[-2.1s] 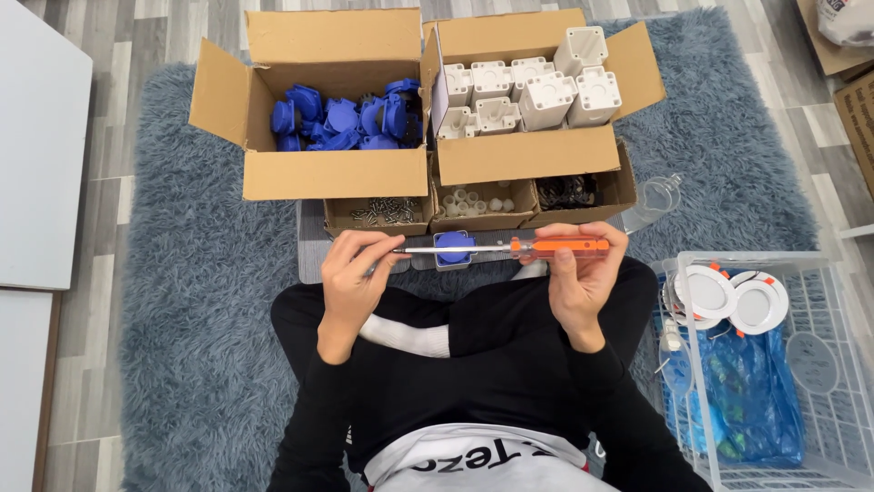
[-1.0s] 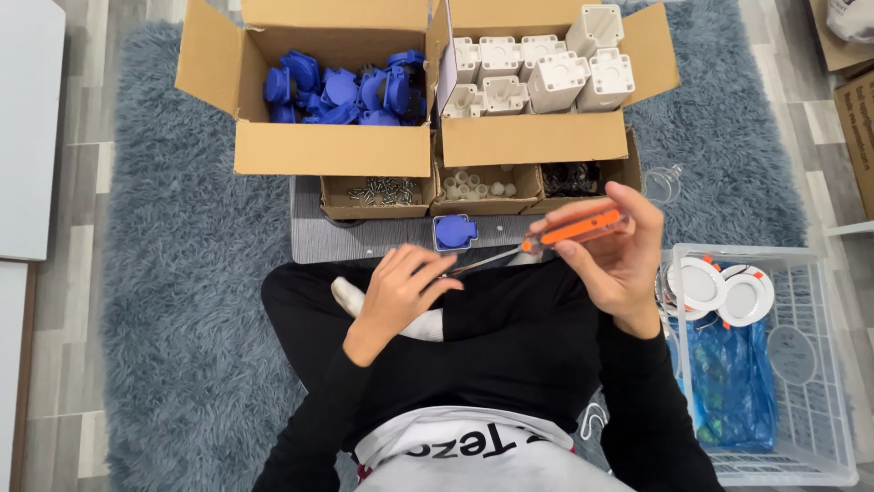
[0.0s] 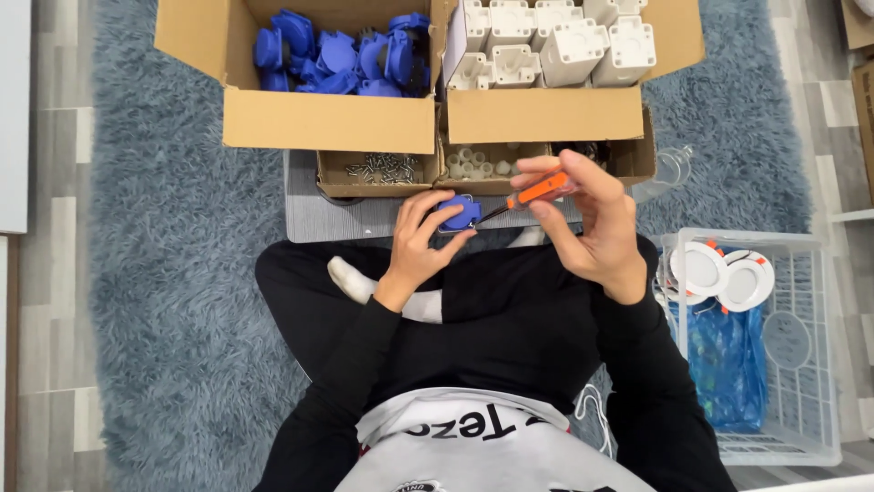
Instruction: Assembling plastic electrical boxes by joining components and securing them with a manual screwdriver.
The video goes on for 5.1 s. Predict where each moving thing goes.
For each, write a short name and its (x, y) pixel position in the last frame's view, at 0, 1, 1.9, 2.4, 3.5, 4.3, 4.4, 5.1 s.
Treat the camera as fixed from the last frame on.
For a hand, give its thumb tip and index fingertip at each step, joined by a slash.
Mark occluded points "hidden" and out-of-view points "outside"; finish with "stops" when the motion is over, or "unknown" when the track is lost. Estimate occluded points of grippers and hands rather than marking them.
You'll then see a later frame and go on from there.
orange-handled screwdriver: (530, 194) (524, 196) (522, 198) (516, 192) (514, 196) (523, 194) (517, 193) (505, 204)
right hand: (534, 202)/(565, 146) (526, 210)/(517, 143) (535, 208)/(509, 129) (470, 191)/(505, 151) (504, 205)/(485, 139) (478, 195)/(500, 139) (506, 205)/(491, 140) (490, 215)/(478, 166)

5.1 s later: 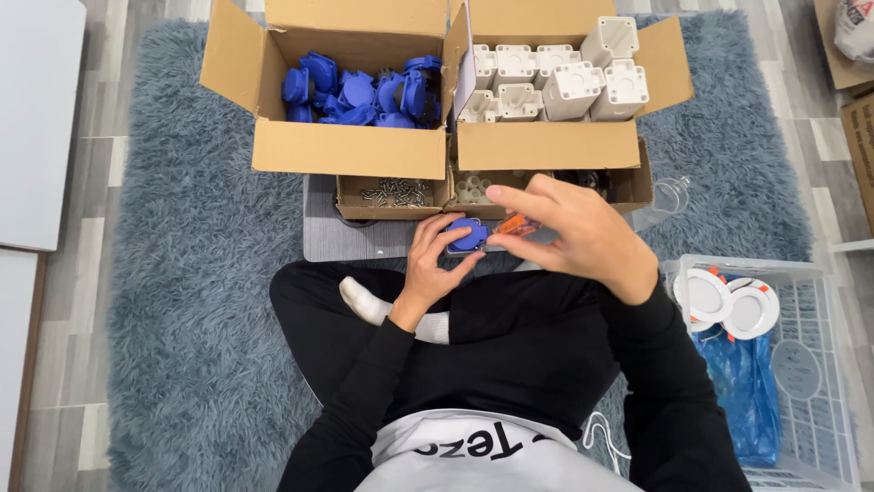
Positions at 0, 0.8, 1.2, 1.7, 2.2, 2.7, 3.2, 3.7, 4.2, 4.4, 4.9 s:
orange-handled screwdriver: (512, 224) (507, 220) (511, 224) (517, 213) (520, 205) (478, 194) (505, 194) (529, 213) (537, 215) (541, 216) (536, 234)
small metal screw: hidden hidden hidden hidden hidden hidden hidden (410, 198) (413, 199) (415, 200) (410, 228)
left hand: (483, 251)/(471, 228) (483, 251)/(470, 230) (482, 250)/(470, 229) (481, 249)/(467, 231) (482, 250)/(470, 229) (486, 253)/(478, 231) (445, 227)/(432, 204) (414, 198)/(415, 183) (394, 195)/(411, 176) (397, 198)/(410, 180) (408, 235)/(404, 225)
right hand: (499, 235)/(487, 190) (497, 225)/(486, 192) (515, 234)/(497, 193) (494, 217)/(515, 169) (536, 214)/(591, 175) (467, 202)/(493, 179) (512, 200)/(545, 178) (553, 217)/(594, 200) (565, 220)/(606, 205) (573, 220)/(611, 206) (572, 237)/(603, 221)

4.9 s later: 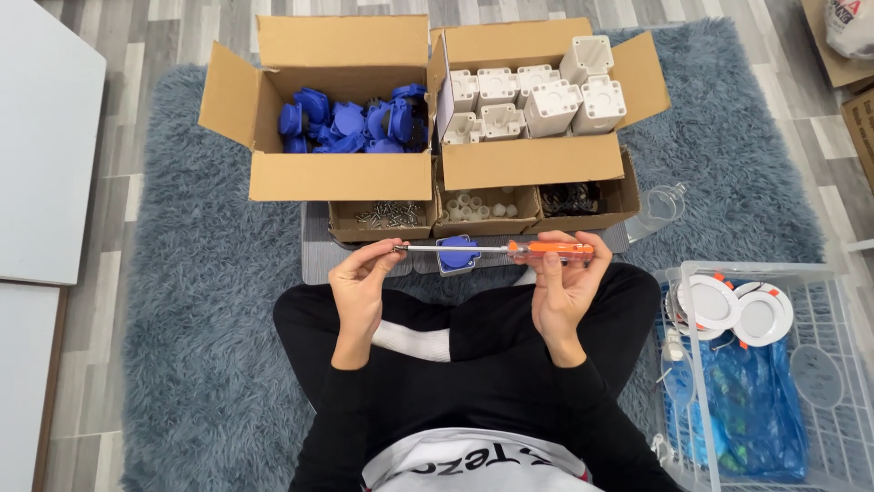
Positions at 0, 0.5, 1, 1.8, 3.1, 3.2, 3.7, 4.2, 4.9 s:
orange-handled screwdriver: (519, 249) (513, 267) (510, 271) (503, 271) (392, 239) (398, 237) (420, 243) (426, 252) (434, 246)
small metal screw: (399, 247) (398, 264) (391, 271) (391, 289) (433, 270) (437, 268) hidden hidden hidden
left hand: (397, 254)/(393, 245) (393, 265)/(390, 259) (383, 270)/(382, 264) (415, 295)/(399, 270) (418, 249)/(367, 216) (422, 247)/(373, 212) (447, 261)/(420, 221) (437, 266)/(437, 216) (449, 259)/(449, 222)
right hand: (553, 250)/(583, 233) (545, 267)/(575, 252) (539, 273)/(572, 259) (529, 270)/(564, 241) (448, 279)/(469, 248) (447, 279)/(468, 249) (443, 277)/(461, 253) stops

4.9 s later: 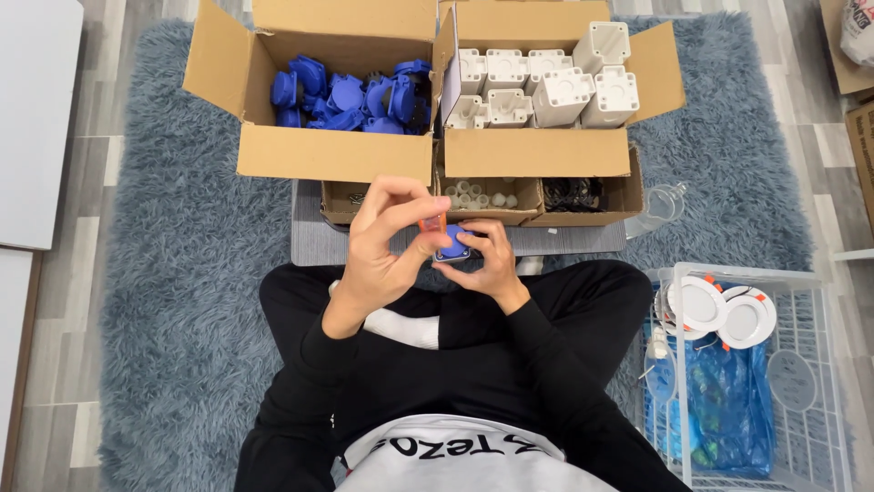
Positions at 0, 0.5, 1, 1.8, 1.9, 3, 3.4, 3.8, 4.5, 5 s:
left hand: (448, 237)/(450, 199) (455, 255)/(455, 215) (456, 250)/(451, 206) (434, 232)/(456, 205) (435, 239)/(454, 202) (469, 248)/(464, 205) (456, 235)/(472, 208) (448, 226)/(457, 187) (453, 232)/(463, 191) (442, 224)/(463, 202)

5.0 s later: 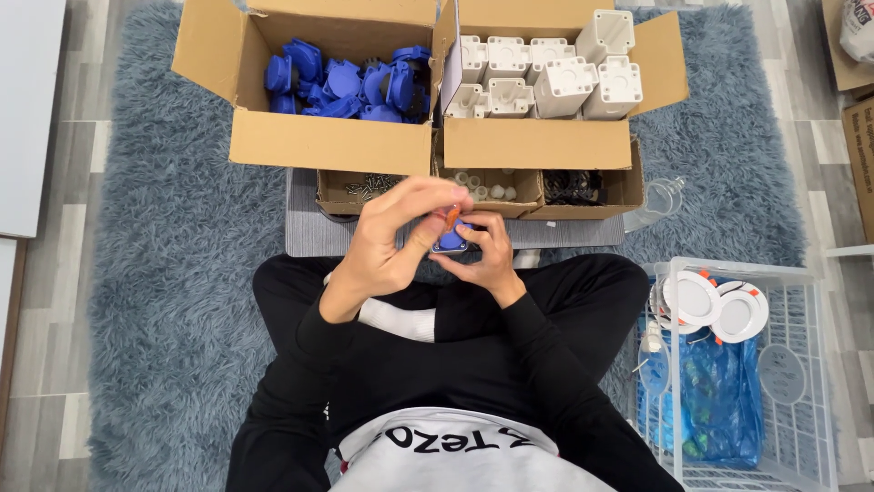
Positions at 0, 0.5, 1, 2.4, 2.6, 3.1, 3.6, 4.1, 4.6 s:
orange-handled screwdriver: (448, 219) (454, 223) (457, 222) (448, 226) (451, 227) (447, 216) (433, 228) (316, 195) (359, 188)
left hand: (445, 217)/(467, 194) (449, 221)/(476, 193) (461, 228)/(479, 197) (449, 230)/(471, 202) (439, 230)/(469, 207) (431, 210)/(472, 193) (436, 238)/(447, 206) (323, 207)/(248, 181) (372, 189)/(334, 177)

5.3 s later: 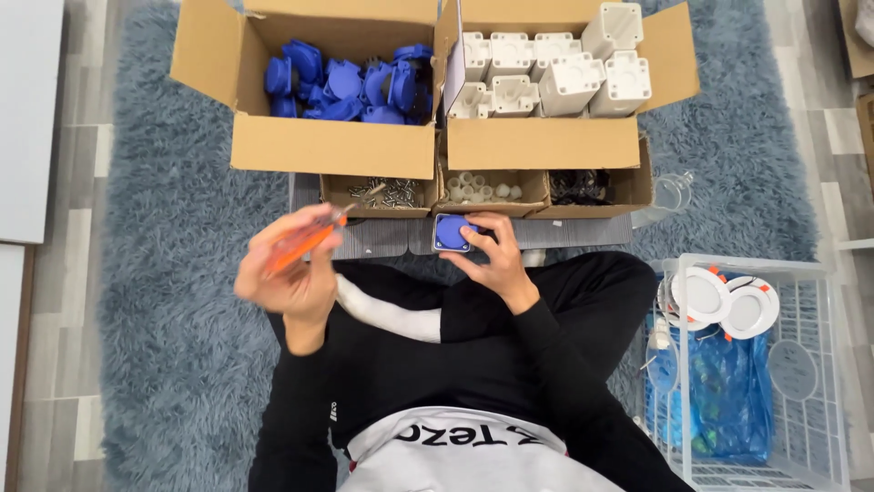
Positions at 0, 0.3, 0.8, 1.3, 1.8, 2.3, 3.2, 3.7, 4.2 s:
orange-handled screwdriver: (325, 230) (304, 265) (356, 278) (361, 281) (358, 278) (327, 255) (374, 209) (391, 202) (420, 183)
small metal screw: (381, 187) (421, 228) (468, 276) (465, 283) (462, 290) (426, 252) (431, 237) hidden hidden
left hand: (332, 231)/(258, 243) (290, 275)/(191, 275) (348, 283)/(269, 256) (350, 283)/(279, 255) (351, 279)/(274, 248) (326, 258)/(234, 233) (391, 215)/(336, 173) (408, 204)/(359, 158) (447, 192)/(421, 134)
right hand: (443, 248)/(462, 228) (449, 262)/(462, 233) (483, 275)/(467, 267) (471, 287)/(466, 276) (452, 297)/(451, 276) (426, 240)/(430, 233) (440, 247)/(457, 261) (436, 245)/(446, 253) (437, 244)/(447, 252)

